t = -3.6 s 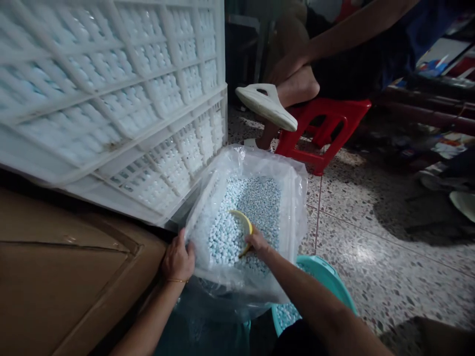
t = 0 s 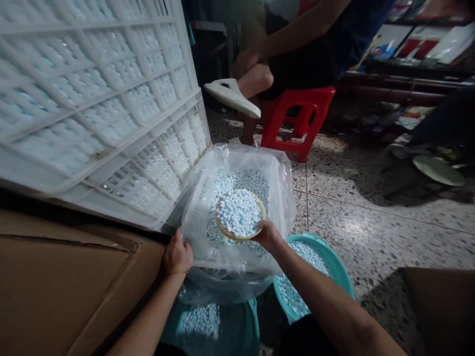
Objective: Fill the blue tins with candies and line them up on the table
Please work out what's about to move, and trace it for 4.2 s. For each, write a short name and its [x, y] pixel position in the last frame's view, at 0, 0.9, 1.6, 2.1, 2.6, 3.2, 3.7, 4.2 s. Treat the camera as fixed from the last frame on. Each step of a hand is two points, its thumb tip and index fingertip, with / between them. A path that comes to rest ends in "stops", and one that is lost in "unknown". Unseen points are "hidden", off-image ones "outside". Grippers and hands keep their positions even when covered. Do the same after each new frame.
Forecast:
yellow bowl: [240, 215] hidden [366, 263] [240, 207] [239, 224] [319, 244] [346, 276] [347, 275]

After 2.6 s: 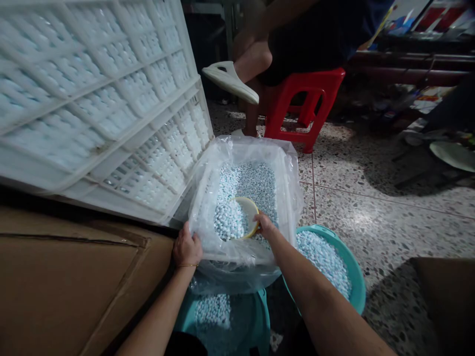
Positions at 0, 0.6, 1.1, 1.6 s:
yellow bowl: [244, 218] [328, 235] [355, 266] [357, 266]
right hand: [252, 222]/[248, 214] [361, 249]/[346, 226] [362, 278]/[369, 250] [361, 291]/[369, 261]

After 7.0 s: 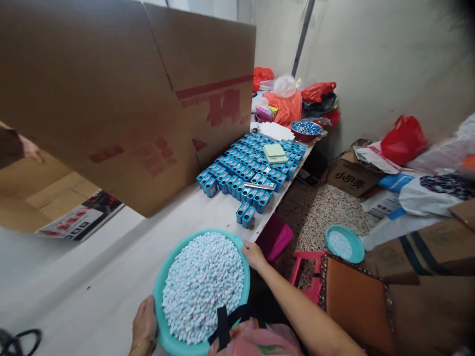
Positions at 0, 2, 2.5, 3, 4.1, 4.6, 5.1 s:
teal basin of candies: [203, 289] hidden [308, 269] [296, 238] [291, 232] stops
narrow metal scoop: [260, 186] [260, 186] [260, 186] [260, 186] [260, 186] [259, 186] [278, 204]

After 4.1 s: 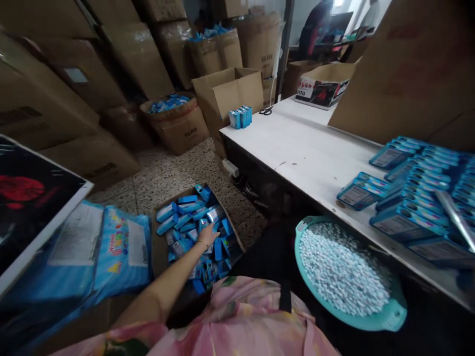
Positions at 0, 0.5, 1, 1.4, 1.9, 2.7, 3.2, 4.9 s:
narrow metal scoop: [455, 218] [454, 210] [412, 257] [384, 288] [364, 274] [363, 255] hidden hidden
blue candy tin: [213, 218] [219, 216] [227, 214] [297, 236] [348, 245] [343, 232] [348, 235] [344, 233]

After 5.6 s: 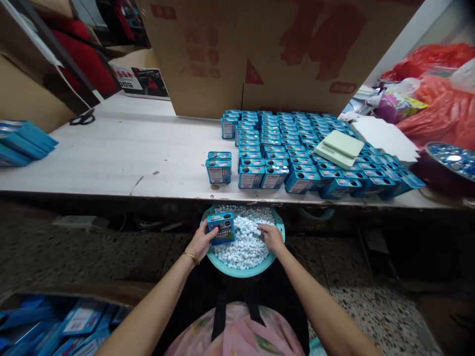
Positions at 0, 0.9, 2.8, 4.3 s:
narrow metal scoop: [254, 230] [239, 222] [238, 230] [264, 234]
blue candy tin: [221, 228] [215, 226] [224, 230] [214, 183]
left hand: [218, 228]/[217, 219] [215, 236]/[214, 221] [219, 240]/[219, 226] [212, 189]/[207, 173]
right hand: [263, 230]/[257, 228] [260, 221]/[255, 220] [252, 226]/[251, 223] [283, 237]/[274, 235]

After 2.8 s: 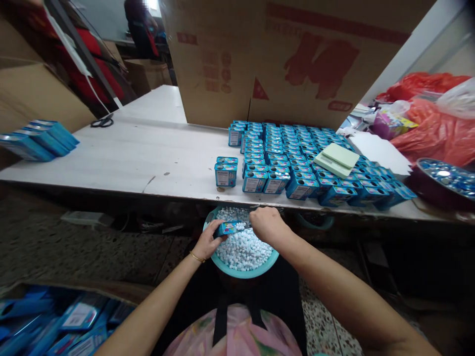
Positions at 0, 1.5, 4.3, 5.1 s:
narrow metal scoop: [244, 225] [267, 231] hidden [268, 244]
blue candy tin: [228, 229] [221, 184] [235, 151] [235, 151]
blue candy tin: hidden hidden outside [200, 303]
left hand: [225, 235]/[225, 223] [222, 188]/[218, 174] outside [188, 316]/[201, 290]
right hand: [257, 222]/[256, 220] [284, 234]/[276, 233] unknown

